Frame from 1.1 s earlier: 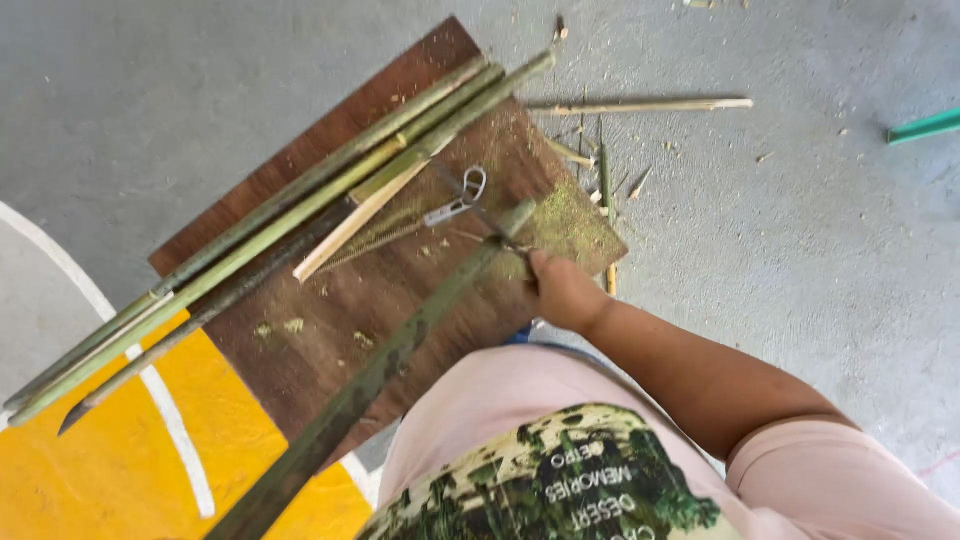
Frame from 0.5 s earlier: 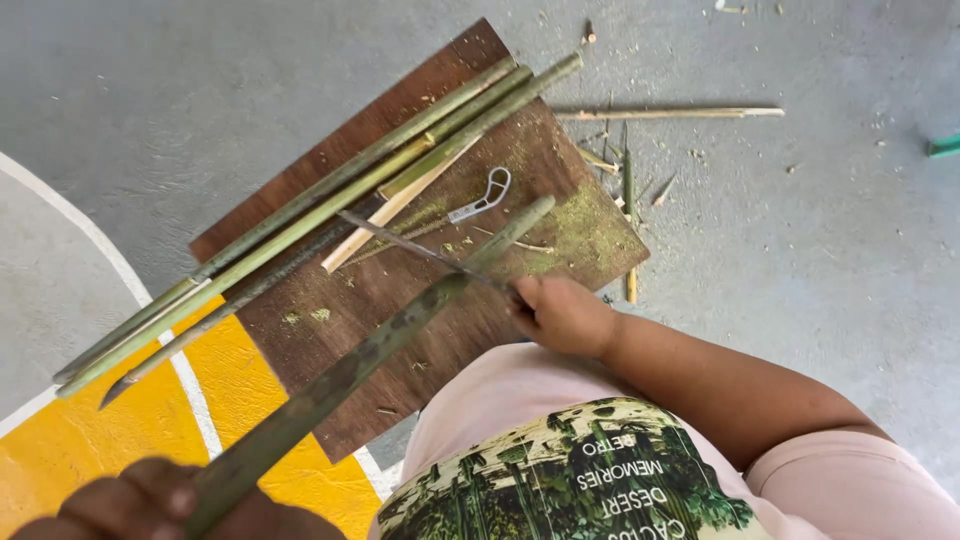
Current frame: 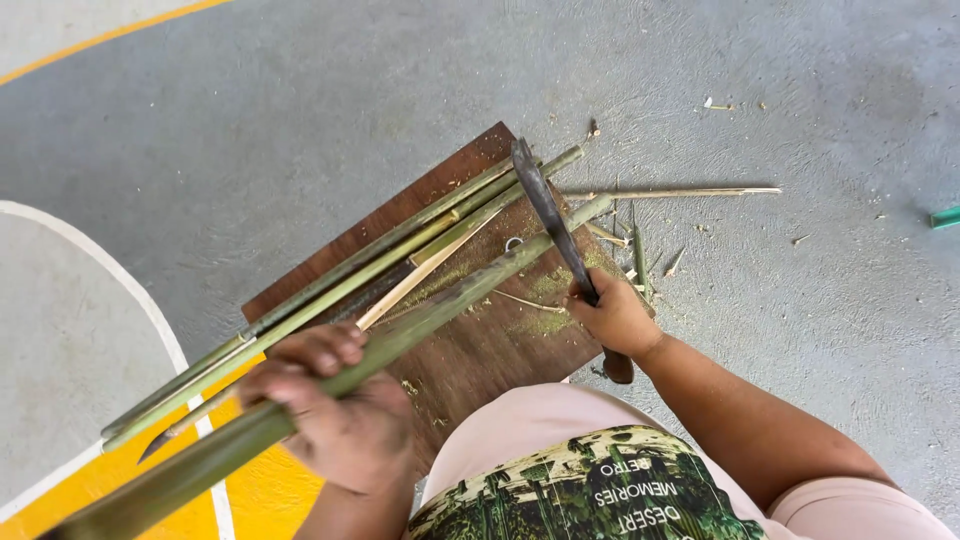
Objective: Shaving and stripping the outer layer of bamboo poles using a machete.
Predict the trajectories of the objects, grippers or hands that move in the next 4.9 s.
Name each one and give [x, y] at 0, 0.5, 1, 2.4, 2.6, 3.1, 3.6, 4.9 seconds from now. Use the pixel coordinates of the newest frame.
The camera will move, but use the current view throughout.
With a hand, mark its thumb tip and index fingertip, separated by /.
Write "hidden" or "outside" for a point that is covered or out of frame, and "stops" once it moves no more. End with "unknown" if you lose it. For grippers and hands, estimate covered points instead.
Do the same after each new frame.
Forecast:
long green bamboo pole: [375, 354] [448, 362] [450, 350] [422, 350] [433, 354] [433, 353] [433, 354] [420, 363]
dark-bladed machete: [567, 249] [560, 269] [527, 281] [520, 270] [531, 283] [566, 265] [584, 247] [553, 247]
left hand: [263, 403]/[299, 393] [371, 453]/[393, 429] [332, 403]/[358, 424] [292, 425]/[315, 440] [292, 428]/[313, 445] [296, 427]/[319, 445] [293, 430]/[317, 451] [312, 425]/[302, 425]
right hand: [569, 304]/[578, 300] [562, 325]/[571, 322] [552, 329]/[556, 331] [559, 310]/[545, 290] [573, 306]/[564, 302] [584, 314]/[591, 302] [598, 298]/[594, 276] [596, 308]/[569, 281]

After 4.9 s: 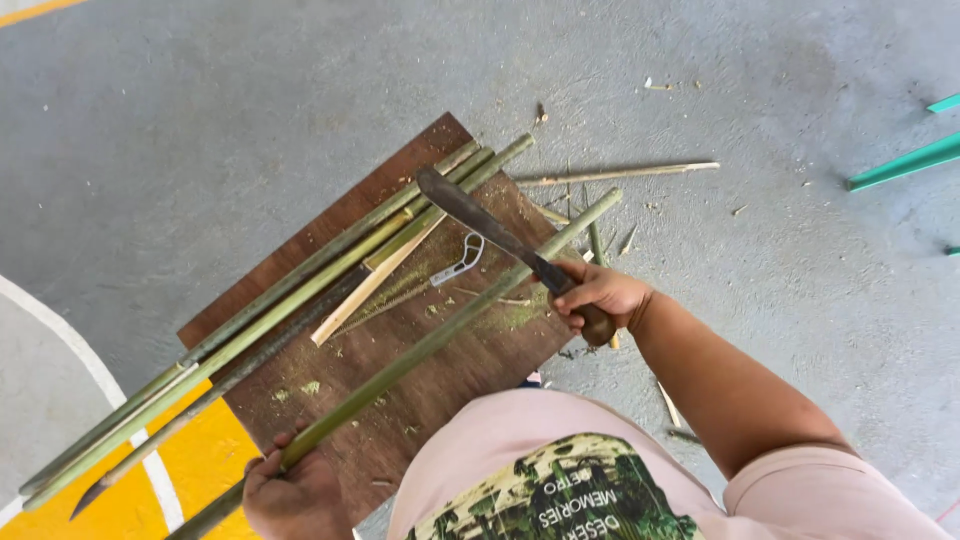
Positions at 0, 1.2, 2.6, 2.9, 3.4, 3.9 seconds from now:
long green bamboo pole: [387, 376] [410, 359] [406, 354] [416, 348] [405, 351] [390, 361]
dark-bladed machete: [513, 247] [516, 251] [546, 284] [562, 251] [574, 227] [547, 268]
left hand: [276, 457]/[266, 459] [281, 446]/[312, 466] [268, 446]/[281, 455] [286, 445]/[296, 453] [282, 437]/[297, 447] [260, 435]/[285, 454]
right hand: [561, 308]/[532, 281] [533, 310]/[538, 308] [581, 330]/[581, 326] [588, 302]/[595, 297] [598, 281]/[603, 277] [582, 305]/[582, 301]

